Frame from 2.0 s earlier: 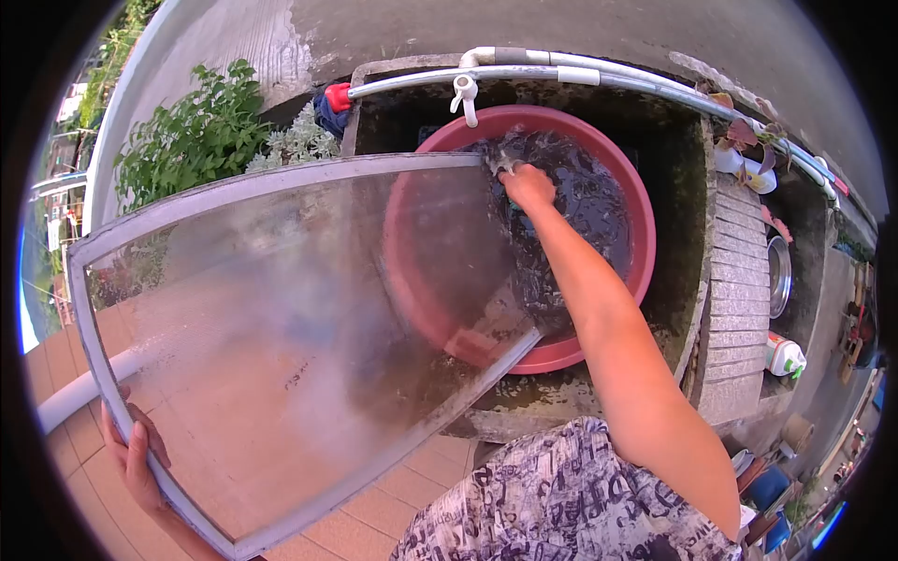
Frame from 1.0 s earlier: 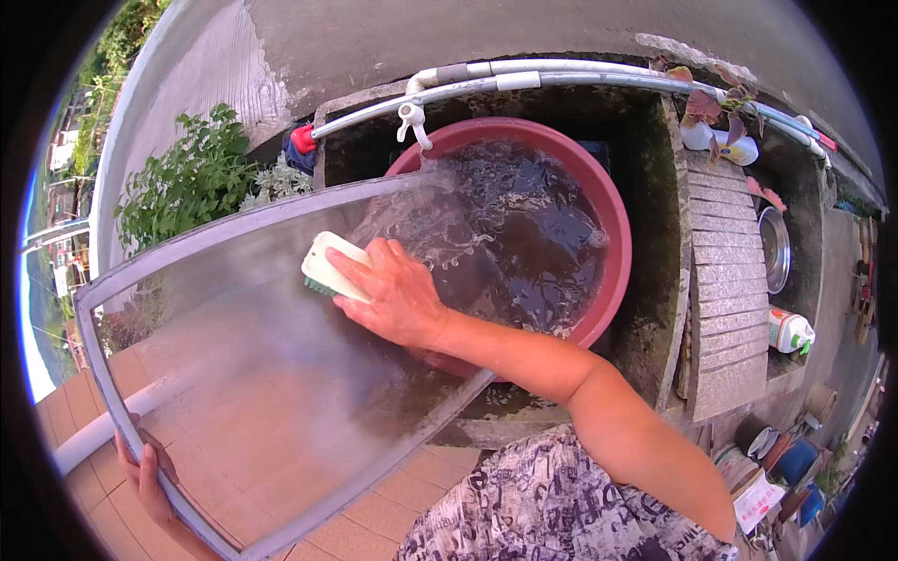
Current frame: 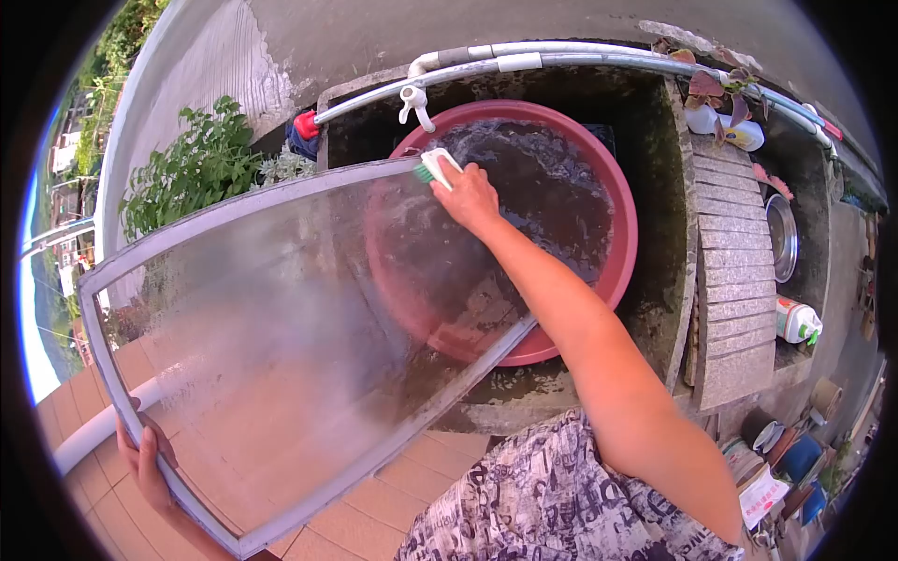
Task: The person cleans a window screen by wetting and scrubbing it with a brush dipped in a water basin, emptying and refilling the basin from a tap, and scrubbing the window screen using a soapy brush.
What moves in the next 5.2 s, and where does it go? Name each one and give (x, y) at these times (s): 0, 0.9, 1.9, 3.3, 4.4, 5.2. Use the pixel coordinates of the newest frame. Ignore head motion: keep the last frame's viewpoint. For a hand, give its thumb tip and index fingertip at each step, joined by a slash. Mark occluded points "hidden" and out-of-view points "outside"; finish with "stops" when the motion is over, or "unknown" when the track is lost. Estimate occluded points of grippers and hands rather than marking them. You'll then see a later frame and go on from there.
metal-framed window screen: (312, 330) (310, 327) (297, 326) (275, 342) (283, 325) (291, 334)
white scrub brush with green bristles: (439, 170) (532, 255) (469, 256) (467, 374) (539, 328) (567, 234)
left hand: (143, 424)/(131, 396) (141, 416)/(132, 388) (121, 410)/(111, 387) (128, 408)/(120, 382) (111, 388)/(113, 367) (119, 390)/(121, 370)
right hand: (435, 188)/(442, 160) (530, 268)/(540, 251) (474, 275)/(471, 231) (478, 380)/(448, 361) (543, 350)/(510, 330) (569, 251)/(550, 228)

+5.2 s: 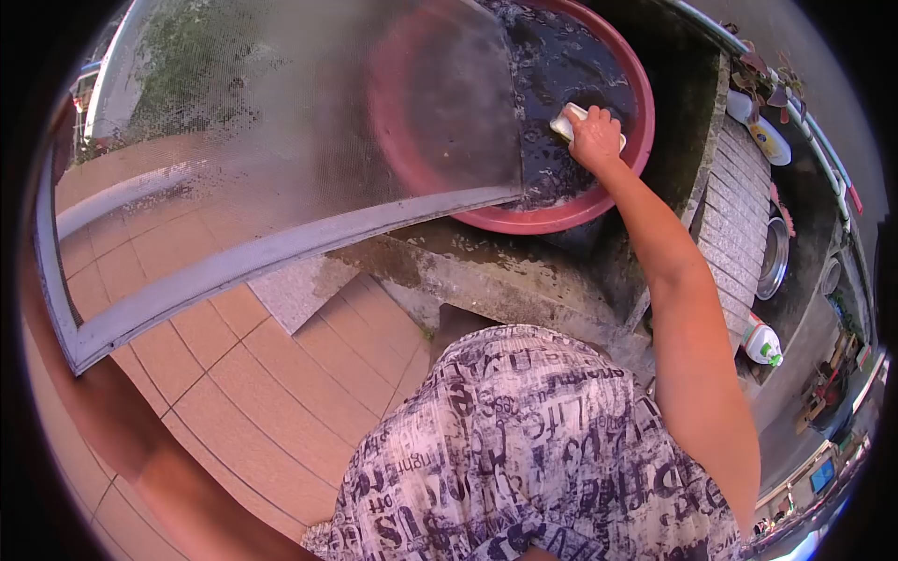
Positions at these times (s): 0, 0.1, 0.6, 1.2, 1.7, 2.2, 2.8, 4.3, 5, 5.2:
metal-framed window screen: (260, 98) (258, 98) (273, 94) (274, 244) (298, 253) (300, 245) (302, 244) (325, 241) stops
white scrub brush with green bristles: (579, 126) (526, 151) (526, 186) (580, 129) (515, 137) (480, 129) (517, 132) (524, 99) (458, 52) (466, 66)
right hand: (575, 142)/(564, 114) (527, 164)/(512, 133) (532, 210)/(518, 170) (565, 144)/(585, 119) (503, 149)/(522, 125) (464, 144)/(485, 115) (498, 144)/(525, 124) (511, 97)/(525, 91) (446, 65)/(460, 43) (455, 79)/(468, 57)

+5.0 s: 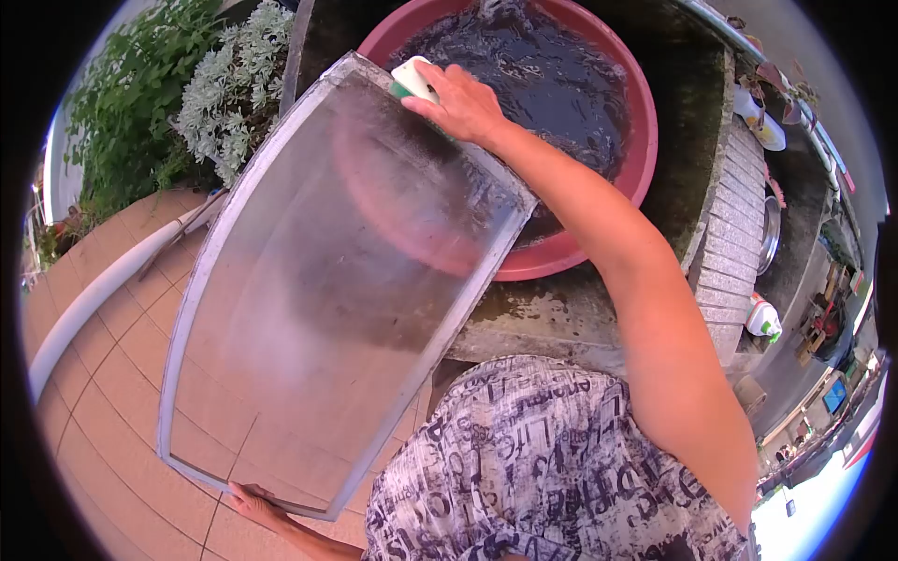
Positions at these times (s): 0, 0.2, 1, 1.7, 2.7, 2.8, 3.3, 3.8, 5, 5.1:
metal-framed window screen: (327, 288) (328, 292) (317, 296) (310, 301) (312, 303) (315, 301) (332, 306) (333, 318) (359, 313) (352, 319)
white scrub brush with green bristles: (418, 84) (430, 96) (417, 141) hidden (373, 165) (320, 218) (547, 95) (314, 217) (405, 77) (387, 83)
left hand: (228, 483)/(243, 491) (225, 485)/(243, 493) (223, 491)/(241, 497) (219, 492)/(236, 499) (224, 499)/(242, 506) (223, 500)/(241, 506) (219, 493)/(238, 500) (224, 496)/(240, 504) (245, 491)/(261, 498) (244, 489)/(261, 496)
right hand: (407, 106)/(419, 70) (421, 117)/(430, 82) (415, 172)/(415, 124) (555, 147)/(574, 122) (362, 213)/(366, 148) (323, 252)/(312, 195) (534, 100)/(557, 85) (320, 249)/(304, 199) (378, 89)/(396, 72) (371, 99)/(389, 78)

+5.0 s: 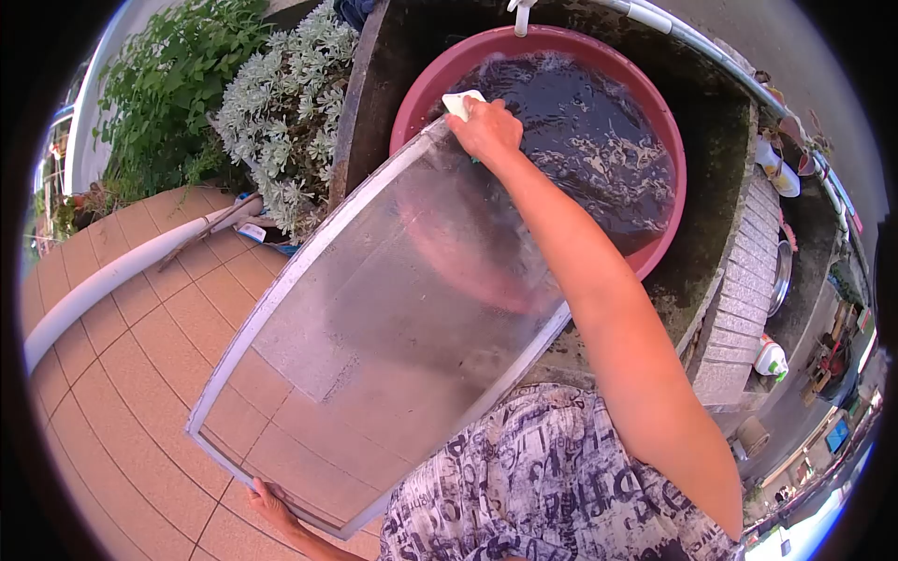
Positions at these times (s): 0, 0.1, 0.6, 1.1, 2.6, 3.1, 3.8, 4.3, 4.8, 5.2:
white scrub brush with green bristles: (464, 109) (448, 112) (475, 96) (538, 184) (467, 121) (613, 162) (594, 201) (545, 262) (537, 198) (518, 192)
right hand: (441, 117)/(456, 103) (434, 125)/(450, 108) (467, 107)/(477, 89) (533, 207)/(529, 175) (462, 144)/(465, 117) (601, 174)/(615, 153) (584, 205)/(604, 184) (534, 285)/(546, 246) (527, 217)/(542, 177) (509, 214)/(517, 179)

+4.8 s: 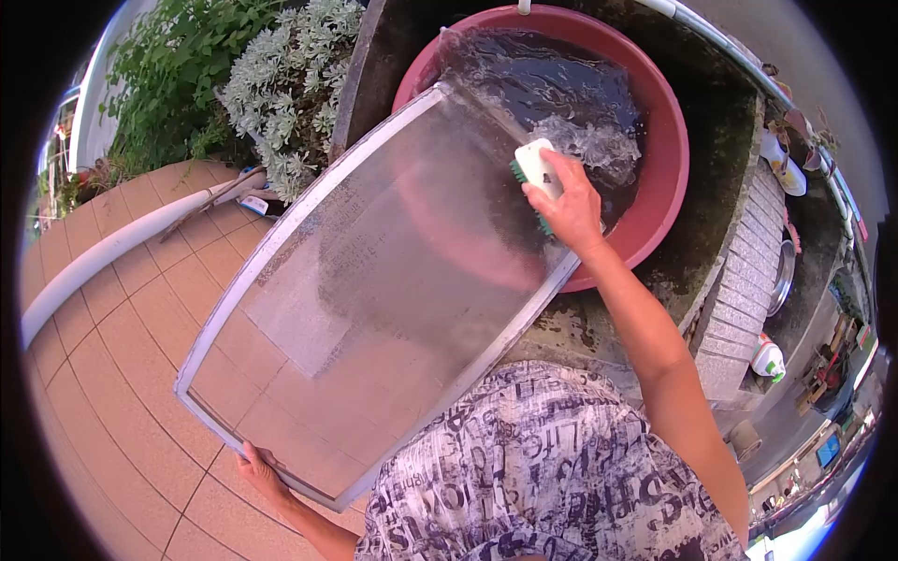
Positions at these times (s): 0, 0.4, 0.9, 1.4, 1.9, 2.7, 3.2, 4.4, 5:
white scrub brush with green bristles: (539, 171) (519, 165) (349, 252) (364, 128) (529, 95) (567, 129) (467, 189) (498, 99) (587, 169)
left hand: (241, 443)/(255, 452) (237, 444)/(249, 453) (236, 443)/(248, 452) (244, 446)/(255, 454) (244, 444)/(258, 455) (240, 448)/(255, 460) (234, 447)/(250, 460) (244, 444)/(258, 456) (248, 461)/(264, 472)
right hand: (528, 189)/(545, 152) (511, 187)/(521, 153) (351, 293)/(335, 235) (361, 157)/(375, 120) (526, 112)/(544, 95) (551, 146)/(565, 127) (455, 229)/(457, 186) (489, 134)/(490, 99) (570, 183)/(582, 152)

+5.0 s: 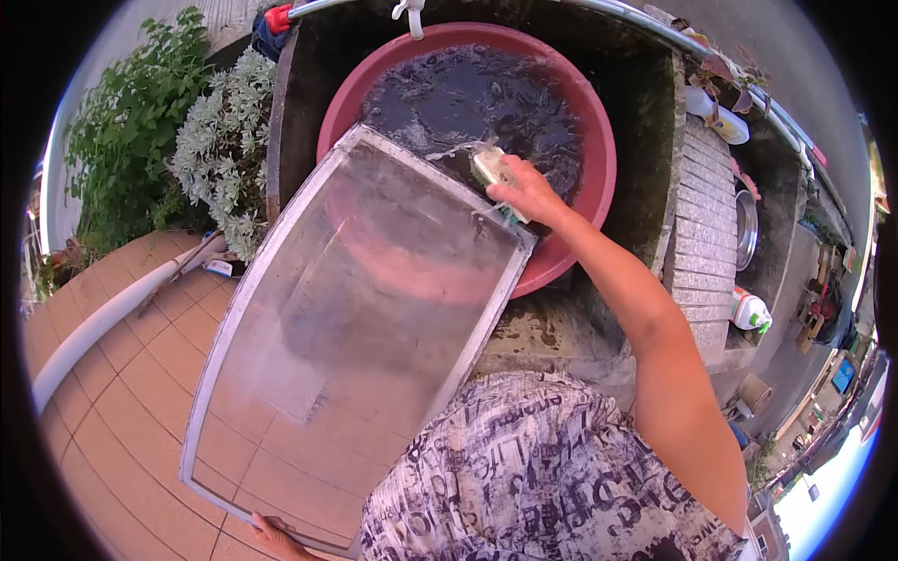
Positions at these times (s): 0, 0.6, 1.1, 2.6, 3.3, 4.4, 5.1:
metal-framed window screen: (341, 341) (305, 375) (215, 462) (209, 455) (206, 434) (213, 465) (211, 460)
white scrub brush with green bristles: (495, 175) (535, 218) (680, 279) (704, 303) stops
red plastic basin: (467, 163) (467, 163) (467, 163) (449, 169) (447, 238) (468, 167) (458, 184)
left hand: (249, 512)/(267, 522) (236, 550)/(247, 548) outside outside outside outside outside
right hand: (492, 192)/(500, 159) (524, 207)/(534, 181) (662, 265)/(680, 220) (500, 303)/(495, 296) (489, 353)/(483, 340) (677, 408)/(694, 330) (534, 351)/(532, 348)

